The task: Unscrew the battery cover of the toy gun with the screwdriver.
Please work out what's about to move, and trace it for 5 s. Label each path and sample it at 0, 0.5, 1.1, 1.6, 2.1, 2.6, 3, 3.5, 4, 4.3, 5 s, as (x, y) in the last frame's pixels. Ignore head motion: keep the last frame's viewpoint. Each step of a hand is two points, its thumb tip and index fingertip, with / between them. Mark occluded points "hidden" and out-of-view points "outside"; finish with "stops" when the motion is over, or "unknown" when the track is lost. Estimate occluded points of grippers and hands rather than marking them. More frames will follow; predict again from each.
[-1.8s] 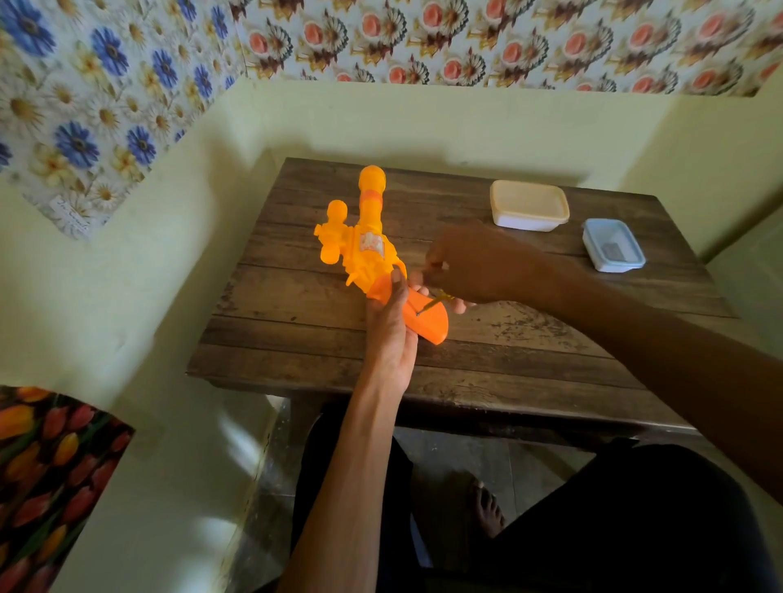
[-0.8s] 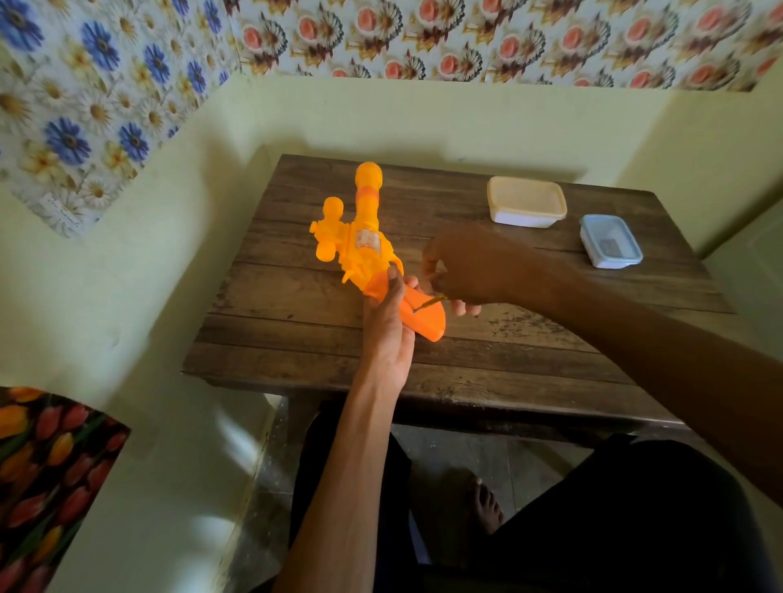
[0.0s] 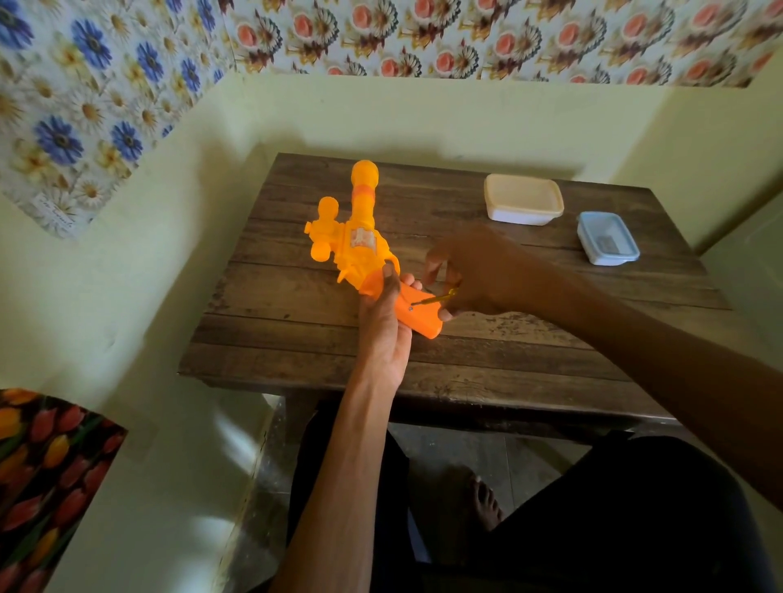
orange and yellow toy gun: (362, 251) (365, 251) (369, 250) (367, 251) (404, 238) (441, 229) (444, 224) (449, 226) (444, 210) stops
yellow screwdriver: (447, 295) (507, 293) (525, 280) (524, 280) (545, 293) stops
left hand: (396, 269)/(394, 267) (397, 269)/(396, 263) (399, 269)/(397, 262) (394, 268)/(390, 263) (429, 269)/(429, 261) (467, 275)/(434, 244) (470, 264)/(445, 242) (464, 267)/(448, 241) (463, 253)/(464, 239) (462, 244)/(440, 222) (461, 245)/(453, 221)
right hand: (435, 313)/(421, 276) (497, 298)/(498, 296) (509, 286)/(513, 283) (525, 280)/(531, 269) (450, 290)/(426, 290) (455, 297)/(445, 291) (453, 292)/(445, 284) (444, 288)/(441, 284) (448, 288)/(439, 282) (449, 279)/(438, 273) (451, 287)/(445, 276)

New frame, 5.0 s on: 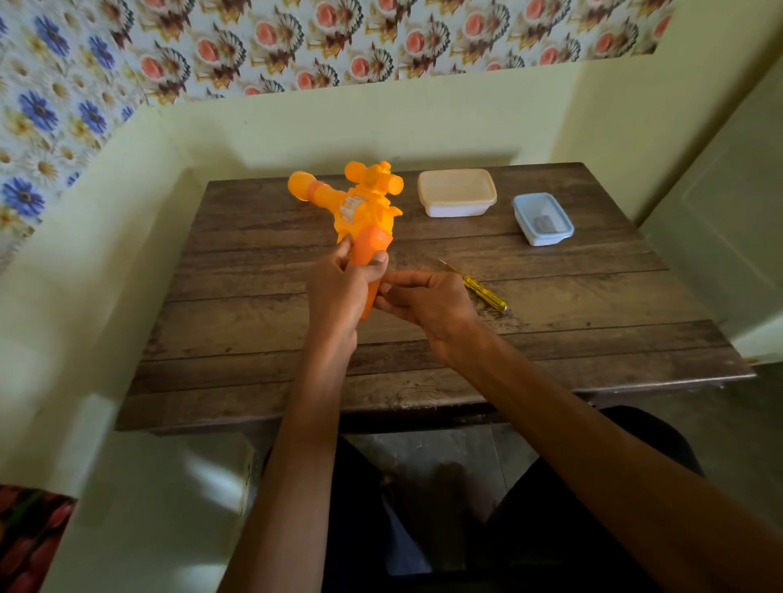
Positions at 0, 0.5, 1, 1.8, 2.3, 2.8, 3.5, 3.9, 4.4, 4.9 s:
orange and yellow toy gun: (361, 216) (362, 217) (362, 217) (363, 219) (313, 253) (285, 271) (276, 275) stops
yellow screwdriver: (475, 286) (475, 286) (475, 286) (475, 286) (475, 286) (461, 288) (350, 284) (343, 285) (325, 296) (341, 285)
left hand: (387, 251)/(377, 228) (389, 253)/(382, 235) (387, 255)/(378, 231) (391, 258)/(379, 238) (324, 272)/(356, 268) (286, 297)/(330, 276) (279, 303)/(324, 281) (279, 305)/(317, 279) (277, 305)/(313, 282) (276, 302)/(317, 277)
right hand: (385, 294)/(379, 284) (385, 291)/(381, 282) (384, 294)/(380, 285) (387, 297)/(381, 287) (380, 309)/(374, 288) (464, 292)/(480, 283) (374, 284)/(352, 277) (378, 283)/(341, 277) (328, 275)/(317, 258) (316, 238)/(364, 243)

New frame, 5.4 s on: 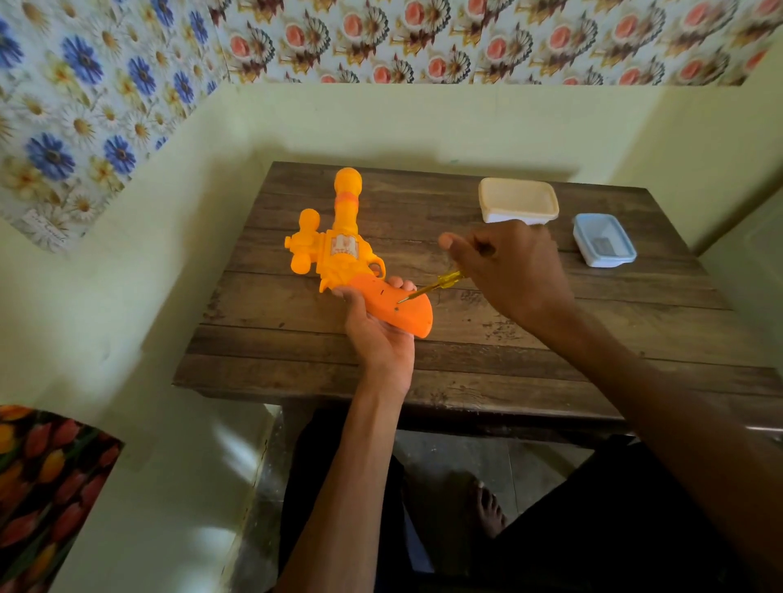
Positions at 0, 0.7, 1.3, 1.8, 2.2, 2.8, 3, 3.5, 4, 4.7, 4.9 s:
yellow screwdriver: (445, 281) (419, 279) (411, 275) (402, 289) (406, 290) (408, 293) (405, 296) (418, 290) (428, 291) (429, 288) (448, 282)
tiny metal screw: hidden hidden hidden hidden hidden hidden hidden hidden hidden (397, 305) (417, 289)
right hand: (446, 231)/(471, 271) (404, 229)/(447, 255) (406, 267)/(403, 271) (381, 261)/(401, 267) (381, 263)/(412, 277) (392, 275)/(414, 277) (401, 308)/(397, 280) (411, 309)/(402, 287) (421, 315)/(408, 292) (420, 308)/(413, 286) (438, 289)/(430, 278)

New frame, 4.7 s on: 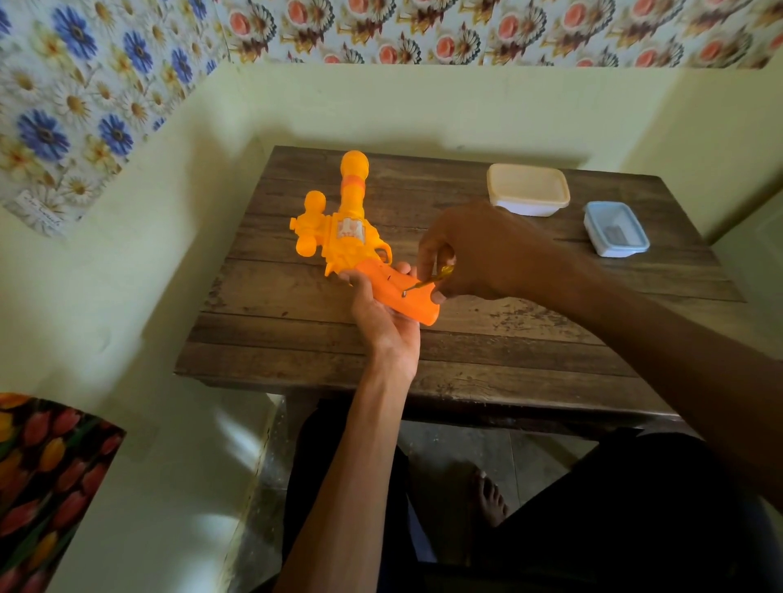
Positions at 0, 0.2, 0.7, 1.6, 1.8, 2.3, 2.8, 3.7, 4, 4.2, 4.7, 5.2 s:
yellow screwdriver: (438, 276) (457, 270) (484, 280) (513, 298) (531, 281) (451, 277) (480, 299) stops
tiny metal screw: (404, 293) (425, 278) (445, 282) (486, 291) (506, 269) (440, 266) hidden hidden hidden hidden hidden hidden
left hand: (348, 268)/(389, 253) (351, 265)/(391, 257) (356, 265)/(393, 256) (350, 267)/(389, 258) (350, 268)/(386, 255) (349, 265)/(389, 255) (353, 268)/(392, 256) (351, 269)/(391, 257) (361, 272)/(396, 261) (358, 272)/(396, 263) (367, 268)/(401, 264) (373, 269)/(420, 267)
right hand: (428, 297)/(421, 274) (446, 278)/(438, 266) (467, 293)/(464, 279) (509, 304)/(493, 308) (523, 287)/(502, 277) (453, 275)/(459, 268) (516, 272)/(515, 271) (538, 293)/(537, 292) (613, 312)/(598, 312) (607, 296)/(605, 305) (486, 293)/(484, 279) (408, 291)/(410, 270)

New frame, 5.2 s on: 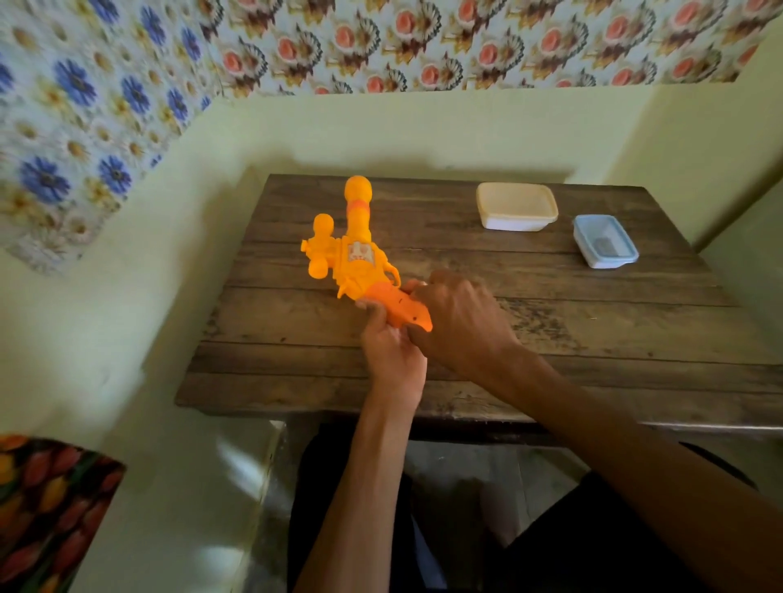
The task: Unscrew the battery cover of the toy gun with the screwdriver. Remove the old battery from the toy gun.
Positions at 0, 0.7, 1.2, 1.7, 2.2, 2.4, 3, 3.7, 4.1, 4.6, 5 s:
orange and yellow toy gun: (360, 263) (353, 266) (358, 268) (357, 268) (355, 268) (355, 269) (350, 270) (336, 269) stops
yellow screwdriver: (475, 317) (475, 317) (475, 317) (475, 317) (475, 317) (467, 310) (459, 271) (421, 261) (402, 262) (392, 269) (382, 255)
orange battery cover: (407, 309) (399, 330) (587, 304) (553, 304) stops
black and gold AA battery: hidden hidden (413, 312) (413, 313) (411, 313) (411, 313) (405, 314) (386, 312) stops
left hand: (369, 292)/(414, 287) (364, 296)/(413, 291) (359, 298)/(393, 278) (356, 299)/(396, 279) (355, 301)/(391, 280) (355, 301)/(388, 280) (349, 298)/(385, 279) (330, 298)/(371, 275) (328, 298)/(370, 275) (320, 301)/(362, 274) (326, 305)/(374, 286)
right hand: (403, 312)/(404, 291) (391, 349)/(398, 320) (567, 316)/(595, 304) (535, 311)/(561, 302) (516, 298)/(526, 298) (471, 317)/(481, 310) (463, 278)/(462, 279) (420, 236)/(429, 219) (394, 240)/(416, 234) (375, 259)/(398, 252) (361, 249)/(377, 230)

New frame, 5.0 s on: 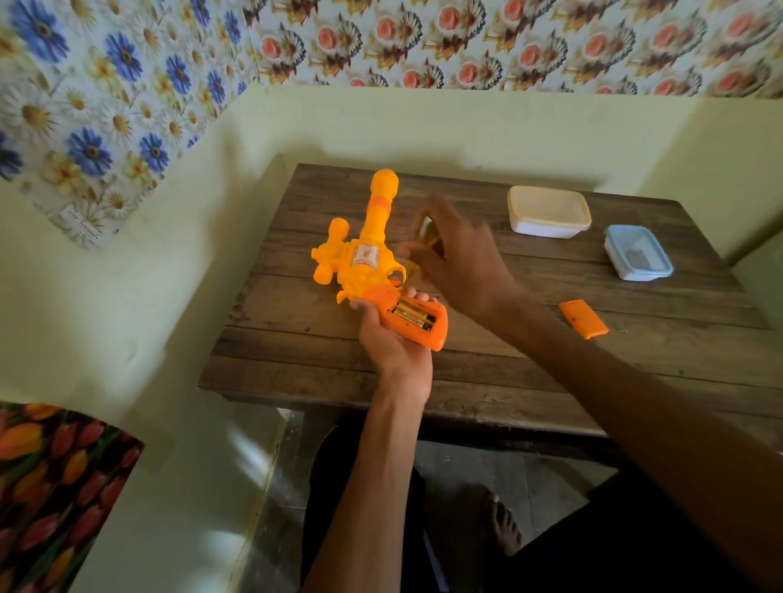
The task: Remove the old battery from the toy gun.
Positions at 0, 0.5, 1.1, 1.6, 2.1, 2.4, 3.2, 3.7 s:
yellow screwdriver: (420, 251) (385, 232) (419, 285) (432, 268) (494, 252) (532, 260) (493, 262) (516, 243)
black and gold AA battery: (416, 312) (416, 312) (414, 307) (451, 296) (480, 288) (486, 284) (481, 277) (491, 276)
right hand: (398, 243)/(416, 225) (371, 195)/(358, 191) (418, 316)/(401, 290) (421, 295)/(420, 287) (467, 277)/(487, 275) (508, 225)/(495, 241) (479, 283)/(492, 264) (491, 212)/(478, 221)

